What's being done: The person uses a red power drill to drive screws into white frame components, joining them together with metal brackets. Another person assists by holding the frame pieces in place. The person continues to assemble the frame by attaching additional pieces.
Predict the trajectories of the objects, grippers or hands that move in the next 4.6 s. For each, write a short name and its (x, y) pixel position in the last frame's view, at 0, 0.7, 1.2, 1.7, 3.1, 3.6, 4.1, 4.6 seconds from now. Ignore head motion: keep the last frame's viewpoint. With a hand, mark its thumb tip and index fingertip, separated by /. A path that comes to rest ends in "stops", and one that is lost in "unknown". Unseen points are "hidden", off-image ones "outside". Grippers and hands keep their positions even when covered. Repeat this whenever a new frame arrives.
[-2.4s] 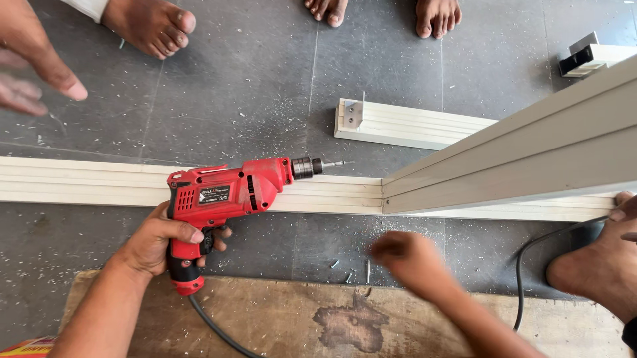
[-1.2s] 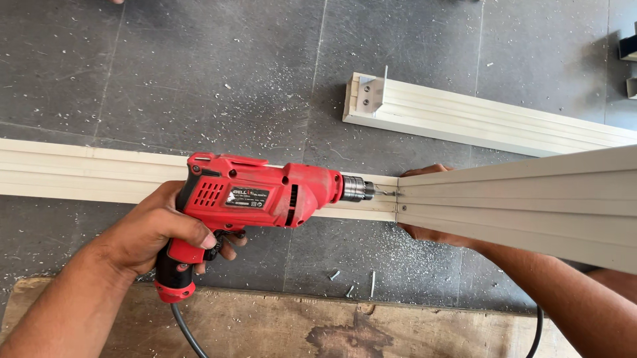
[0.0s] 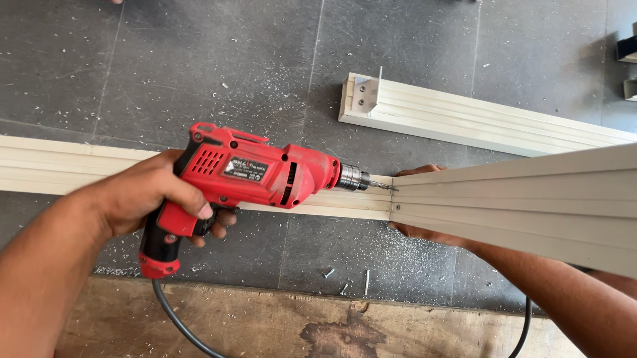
red power drill: (247, 175) (246, 174) (247, 173) (247, 175) (250, 173) (259, 167) (260, 160) (264, 157)
left hand: (200, 211)/(233, 191) (201, 211)/(230, 194) (202, 212)/(234, 196) (201, 210)/(228, 197) (205, 211)/(233, 198) (217, 200)/(253, 183) (236, 186)/(238, 186) (241, 181)/(250, 176)

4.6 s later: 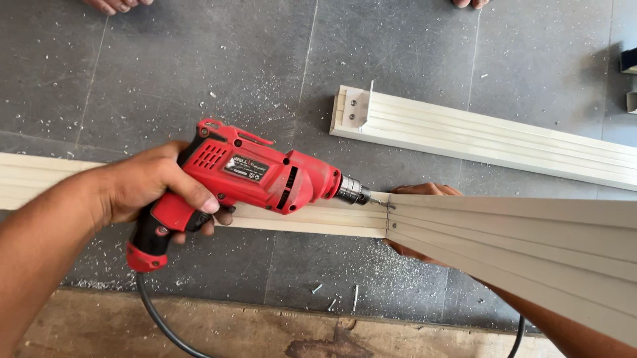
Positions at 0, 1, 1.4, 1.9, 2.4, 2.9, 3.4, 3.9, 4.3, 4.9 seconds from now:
red power drill: (247, 174) (249, 179) (250, 181) (251, 183) (258, 184) (261, 194) (260, 207) (228, 249) outside hidden
left hand: (220, 202)/(233, 193) (218, 208)/(232, 203) (223, 212)/(235, 203) (225, 214)/(231, 205) (227, 218)/(243, 208) (231, 229)/(246, 195) (233, 247)/(239, 196) (206, 301)/(199, 259) outside outside
right hand: (391, 233)/(392, 210) (394, 234)/(395, 209) (394, 235)/(397, 210) (393, 237)/(396, 211) (394, 238)/(396, 210) (398, 230)/(405, 203) (397, 249)/(403, 218) (403, 267)/(413, 221) (417, 301)/(476, 259) unknown

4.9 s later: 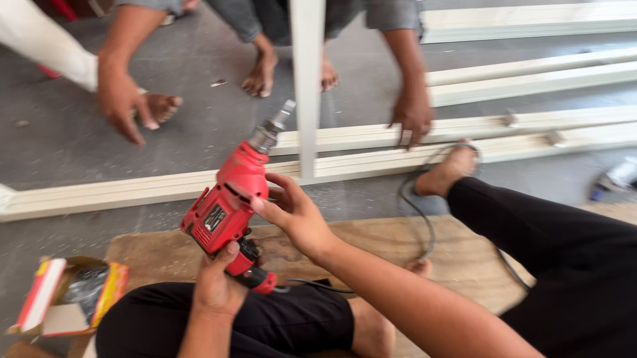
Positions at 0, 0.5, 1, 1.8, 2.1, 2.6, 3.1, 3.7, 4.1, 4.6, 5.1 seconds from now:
red power drill: (225, 211) (350, 201) (375, 222) (335, 217) (321, 237) (321, 240) (314, 235) (297, 203) (276, 156) (245, 140) (244, 140)
long white frame rail with brackets: (323, 169) (323, 169) (323, 169) (323, 169) (323, 169) (323, 169) (323, 169) (323, 169) (323, 169) (305, 128) (310, 142)
left hand: (234, 246)/(234, 222) (302, 232)/(291, 208) (268, 211)/(264, 205) (289, 174)/(294, 176) (283, 168)/(288, 170) (283, 173)/(288, 177) (275, 168)/(281, 173) (285, 177)/(291, 181) (271, 174)/(276, 172) (240, 152)/(252, 156) (238, 152)/(246, 153)
right hand: (257, 202)/(265, 176) (372, 175)/(373, 186) (384, 199)/(390, 216) (330, 189)/(334, 189) (303, 218)/(313, 209) (302, 226)/(310, 218) (294, 224)/(303, 215) (289, 192)/(301, 182) (290, 136)/(300, 139) (339, 164)/(337, 139) (337, 174)/(337, 148)

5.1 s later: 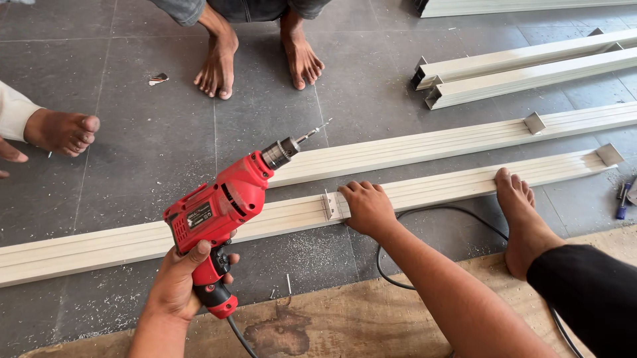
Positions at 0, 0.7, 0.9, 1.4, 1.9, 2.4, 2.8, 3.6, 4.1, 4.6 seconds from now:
white frame crosspiece: hidden hidden hidden hidden hidden hidden hidden (426, 74) (399, 103) (407, 107)
left hand: (205, 243)/(217, 226) (203, 230)/(212, 222) (210, 232)/(214, 224) (208, 237)/(211, 230) (211, 238)/(211, 231) (211, 238)/(211, 232) (211, 238)/(211, 233) (209, 240)/(209, 232) (202, 237)/(206, 230) (201, 234)/(204, 227)
right hand: (345, 225)/(342, 187) (344, 228)/(341, 188) (343, 228)/(342, 189) (337, 230)/(345, 187) (336, 230)/(344, 187) (337, 230)/(345, 187) (336, 231)/(345, 186) (344, 203)/(363, 175) (371, 201)/(380, 179) (335, 221)/(334, 192)

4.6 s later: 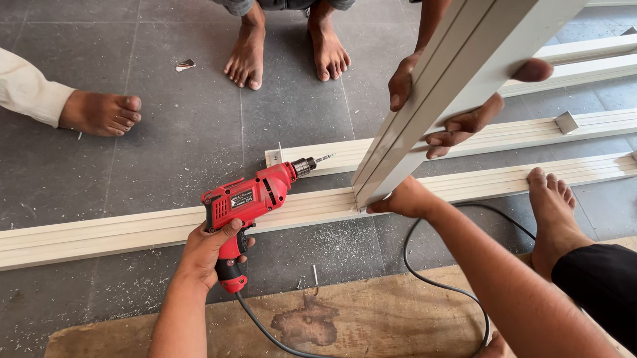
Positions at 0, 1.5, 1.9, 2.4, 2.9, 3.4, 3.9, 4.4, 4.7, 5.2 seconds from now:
red power drill: (246, 201) (247, 194) (248, 196) (248, 202) (232, 226) (240, 212) (245, 191) stops
white frame crosspiece: (453, 99) (460, 110) (452, 105) (455, 134) (445, 151) (430, 152) (441, 108) (449, 109) (456, 114) (464, 129)
left hand: (238, 221)/(238, 214) (244, 214)/(243, 208) (246, 214)/(244, 209) (244, 221)/(240, 217) (229, 247)/(226, 238) (240, 232)/(232, 227) (240, 214)/(244, 206) (240, 216)/(244, 208) (244, 214)/(245, 209) (240, 216)/(242, 213)
right hand: (369, 213)/(367, 184) (362, 229)/(360, 217) (372, 188)/(401, 166) (414, 173)/(436, 168) (414, 164)/(433, 141) (382, 202)/(398, 194) (368, 215)/(366, 188) (368, 221)/(364, 198) (366, 222)/(363, 197) (367, 218)/(361, 194)

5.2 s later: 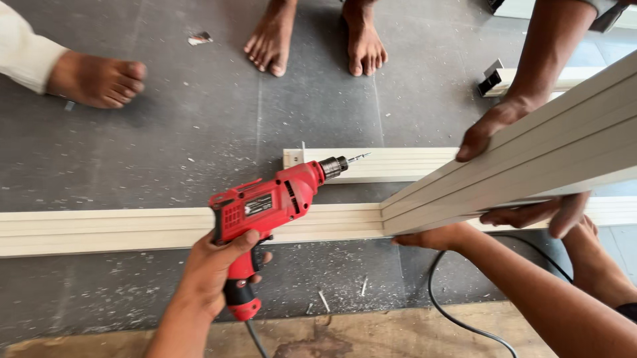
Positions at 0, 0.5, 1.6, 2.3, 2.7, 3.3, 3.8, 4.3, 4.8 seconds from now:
red power drill: (263, 206) (250, 218) (266, 223) (281, 230) (283, 228) (284, 224) (283, 222) (290, 220) (293, 224)
white frame crosspiece: (527, 154) (522, 172) (511, 188) (503, 194) (501, 202) (495, 195) (500, 200) (503, 201) (499, 208)
left hand: (256, 233)/(255, 224) (236, 242)/(237, 234) (248, 253)/(263, 231) (262, 253)/(271, 231) (264, 251)/(274, 229) (266, 246)/(274, 229) (268, 242)/(275, 228) (272, 239)/(281, 225) (267, 246)/(279, 233)
right hand: (395, 241)/(389, 212) (436, 203)/(407, 206) (438, 190)/(408, 193) (399, 226)/(397, 201) (397, 235)/(400, 219) (398, 235)/(395, 204) (392, 232)/(390, 209) (397, 229)/(394, 210) (396, 230)/(395, 215)

